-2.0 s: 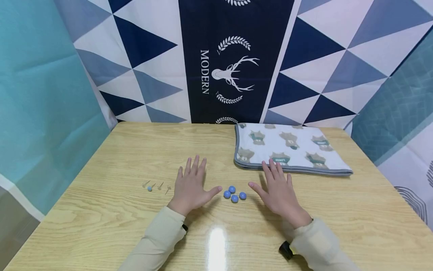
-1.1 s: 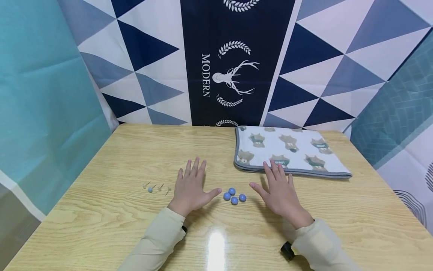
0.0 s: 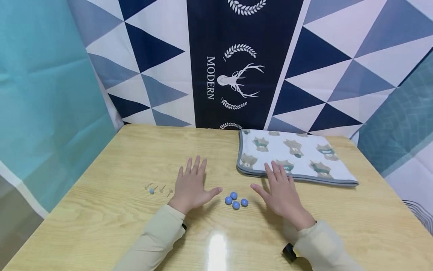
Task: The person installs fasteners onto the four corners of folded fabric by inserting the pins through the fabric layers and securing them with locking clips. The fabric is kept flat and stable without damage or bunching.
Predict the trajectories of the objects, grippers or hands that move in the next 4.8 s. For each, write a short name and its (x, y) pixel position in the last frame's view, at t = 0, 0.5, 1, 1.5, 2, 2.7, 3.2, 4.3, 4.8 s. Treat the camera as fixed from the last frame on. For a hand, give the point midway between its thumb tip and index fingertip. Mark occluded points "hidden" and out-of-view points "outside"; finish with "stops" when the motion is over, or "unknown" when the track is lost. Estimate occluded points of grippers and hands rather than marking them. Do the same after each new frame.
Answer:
folded bear-print fabric with gray trim: (294, 156) (294, 156) (294, 156) (294, 156) (294, 156) (292, 156) (292, 157) (285, 161) (281, 161)

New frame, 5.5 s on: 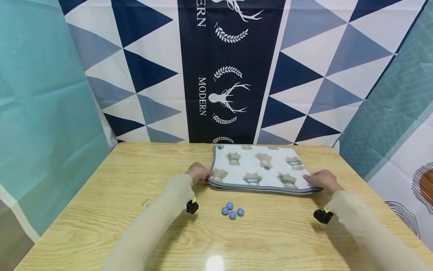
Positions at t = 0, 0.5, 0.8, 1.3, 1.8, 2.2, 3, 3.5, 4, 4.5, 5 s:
folded bear-print fabric with gray trim: (261, 168) (256, 168) (253, 168) (245, 167) (237, 167) (233, 167) (227, 168) (225, 169) (222, 168) stops
left hand: (218, 174) (214, 175) (209, 175) (202, 175) (193, 177) (190, 178) (186, 181) (182, 180) (179, 180) (178, 180) (171, 193)
right hand: (317, 178) (312, 178) (307, 178) (298, 177) (289, 176) (285, 176) (280, 176) (277, 176) (274, 176) (272, 172) (231, 164)

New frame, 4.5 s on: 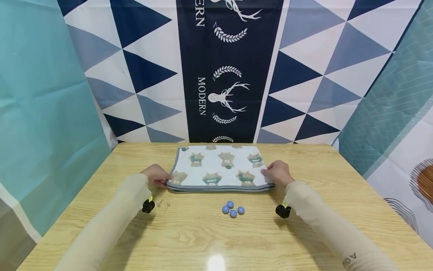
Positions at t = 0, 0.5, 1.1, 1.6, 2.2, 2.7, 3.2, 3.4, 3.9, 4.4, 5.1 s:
small fastener pin: (168, 206) (168, 206) hidden hidden (176, 193) (176, 179) (176, 176) (178, 176) hidden hidden hidden
left hand: (178, 179) (172, 193) (176, 204) (171, 200) (182, 192) (182, 180) (182, 177) (183, 176) (182, 168) (186, 172) (188, 172)
right hand: (272, 171) (231, 163) (191, 184) (190, 187) (192, 178) (196, 168) (195, 170) (196, 170) (194, 172) (193, 174) (193, 175)

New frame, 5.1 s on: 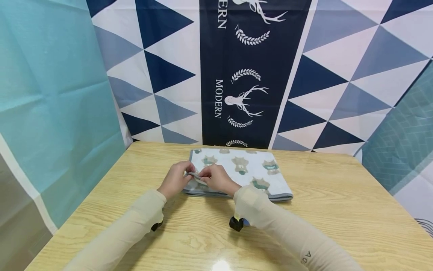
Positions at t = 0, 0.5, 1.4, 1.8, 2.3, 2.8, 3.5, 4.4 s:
round blue locking clip: hidden (239, 217) (237, 217) (232, 215) (229, 211) (210, 187) (202, 168) (201, 168)
right hand: (206, 178) (213, 181) (240, 219) (235, 215) (231, 213) (215, 188) (208, 167) (207, 167)

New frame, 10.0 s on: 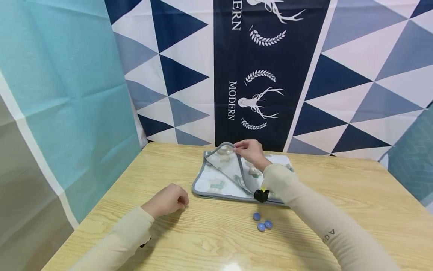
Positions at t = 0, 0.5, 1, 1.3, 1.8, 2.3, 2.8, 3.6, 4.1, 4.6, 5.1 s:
small fastener pin: hidden hidden hidden hidden hidden hidden hidden (192, 189) (194, 188) (199, 180) (204, 170)
left hand: (192, 207) (191, 208) (190, 209) (189, 209) (188, 207) (190, 204) (189, 199) (198, 192) (200, 190) (206, 182) (211, 171)
right hand: (241, 149) (257, 144) (261, 148) (261, 148) (263, 153) (250, 153) (221, 174) (209, 195) (210, 184) (215, 172) (220, 161)

